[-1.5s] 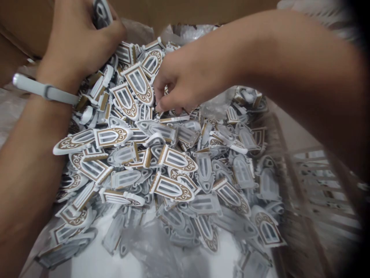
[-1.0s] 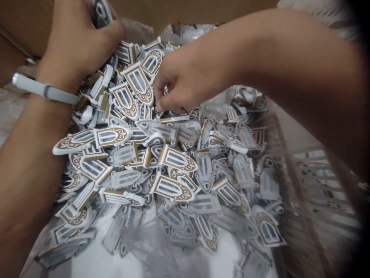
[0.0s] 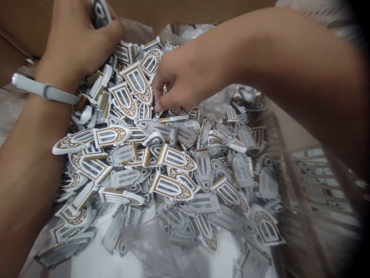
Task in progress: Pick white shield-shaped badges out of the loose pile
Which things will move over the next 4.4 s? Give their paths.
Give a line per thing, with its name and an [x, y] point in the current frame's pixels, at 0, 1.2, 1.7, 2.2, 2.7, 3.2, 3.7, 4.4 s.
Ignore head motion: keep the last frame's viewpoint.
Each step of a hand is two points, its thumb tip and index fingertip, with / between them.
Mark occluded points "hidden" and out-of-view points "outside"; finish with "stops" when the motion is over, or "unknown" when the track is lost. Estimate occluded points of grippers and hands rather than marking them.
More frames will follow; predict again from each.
left hand: [127, 25]/[120, 25] [128, 25]/[121, 26] [127, 25]/[121, 25] [125, 25]/[122, 26] [126, 26]/[122, 28] [121, 30]/[117, 27] [121, 31]/[118, 28] [122, 24]/[120, 25]

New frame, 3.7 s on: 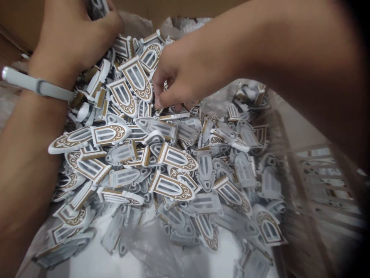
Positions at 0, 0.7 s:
left hand: [119, 24]/[115, 20] [120, 16]/[118, 18]

